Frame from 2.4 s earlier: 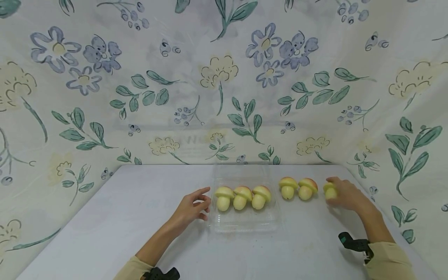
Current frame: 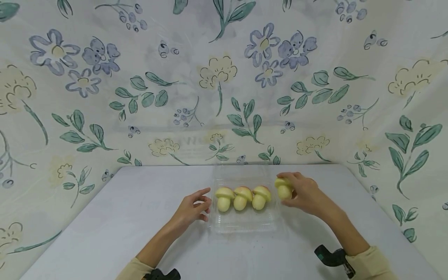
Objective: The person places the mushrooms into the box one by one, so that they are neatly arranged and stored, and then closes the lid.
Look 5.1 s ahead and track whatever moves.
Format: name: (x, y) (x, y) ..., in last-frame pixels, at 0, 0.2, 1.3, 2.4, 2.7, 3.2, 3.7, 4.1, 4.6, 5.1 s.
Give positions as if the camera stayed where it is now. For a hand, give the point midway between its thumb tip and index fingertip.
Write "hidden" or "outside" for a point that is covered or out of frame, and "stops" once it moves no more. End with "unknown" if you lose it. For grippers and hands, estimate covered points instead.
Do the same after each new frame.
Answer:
yellow mushroom with reddish cap: (284, 188) (278, 191) (232, 202) (226, 209) (223, 212) stops
right hand: (268, 188) (263, 189) (218, 202) (212, 205) (210, 209) (214, 209) (219, 206) (229, 195) (245, 188) (252, 187)

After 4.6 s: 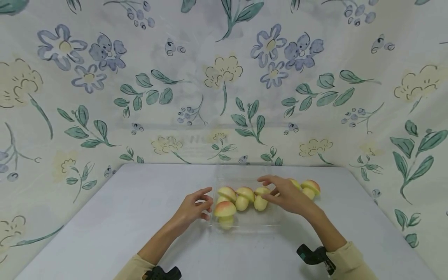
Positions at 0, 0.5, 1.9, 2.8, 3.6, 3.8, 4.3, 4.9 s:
right hand: (248, 188) (255, 187) (282, 181) (291, 185) (293, 188) (293, 188) (294, 188) (295, 184)

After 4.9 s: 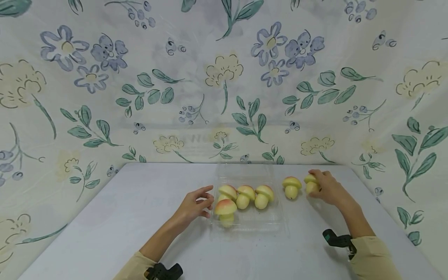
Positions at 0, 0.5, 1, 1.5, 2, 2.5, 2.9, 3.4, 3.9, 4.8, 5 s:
yellow mushroom with reddish cap: (312, 184) (310, 181) (307, 178) (299, 177) (289, 180) (278, 184) (265, 193) (252, 203) (245, 208) (247, 214) (248, 214)
right hand: (296, 183) (294, 178) (291, 176) (284, 176) (275, 179) (263, 184) (251, 192) (238, 202) (235, 204) (238, 207) (239, 206)

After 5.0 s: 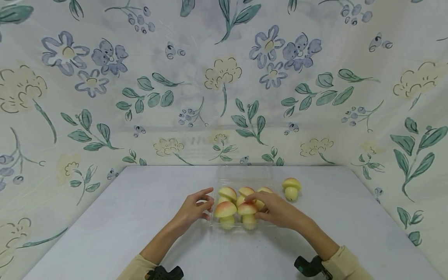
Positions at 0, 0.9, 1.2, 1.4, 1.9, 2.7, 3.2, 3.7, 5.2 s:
right hand: (239, 208) (244, 202) (248, 196) (251, 193) (262, 186) (274, 183) stops

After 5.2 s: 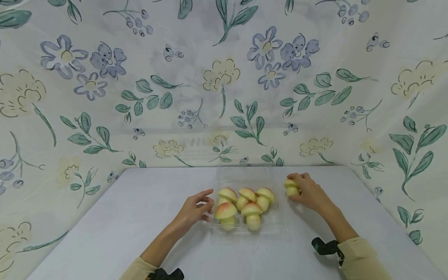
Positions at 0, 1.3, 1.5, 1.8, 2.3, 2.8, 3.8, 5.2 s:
yellow mushroom with reddish cap: (292, 188) (280, 187) (276, 190) (273, 193) (269, 202) (269, 206) (267, 211) (267, 215)
right hand: (276, 185) (263, 186) (260, 189) (258, 191) (253, 202) (253, 203) (255, 206) (258, 201)

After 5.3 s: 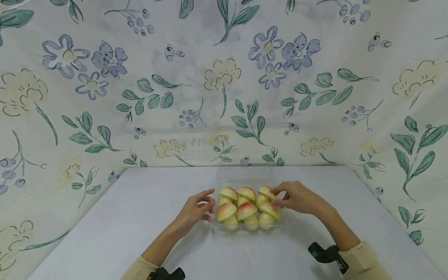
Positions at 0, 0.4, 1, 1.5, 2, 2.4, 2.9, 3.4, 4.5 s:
clear plastic box with hinged lid: (248, 208) (248, 208) (248, 208) (248, 208) (248, 208) (248, 208) (247, 207) (247, 206) (246, 193)
right hand: (259, 198) (261, 193) (268, 184) (265, 179) (264, 177) (263, 176) (261, 174) (262, 173) (264, 165)

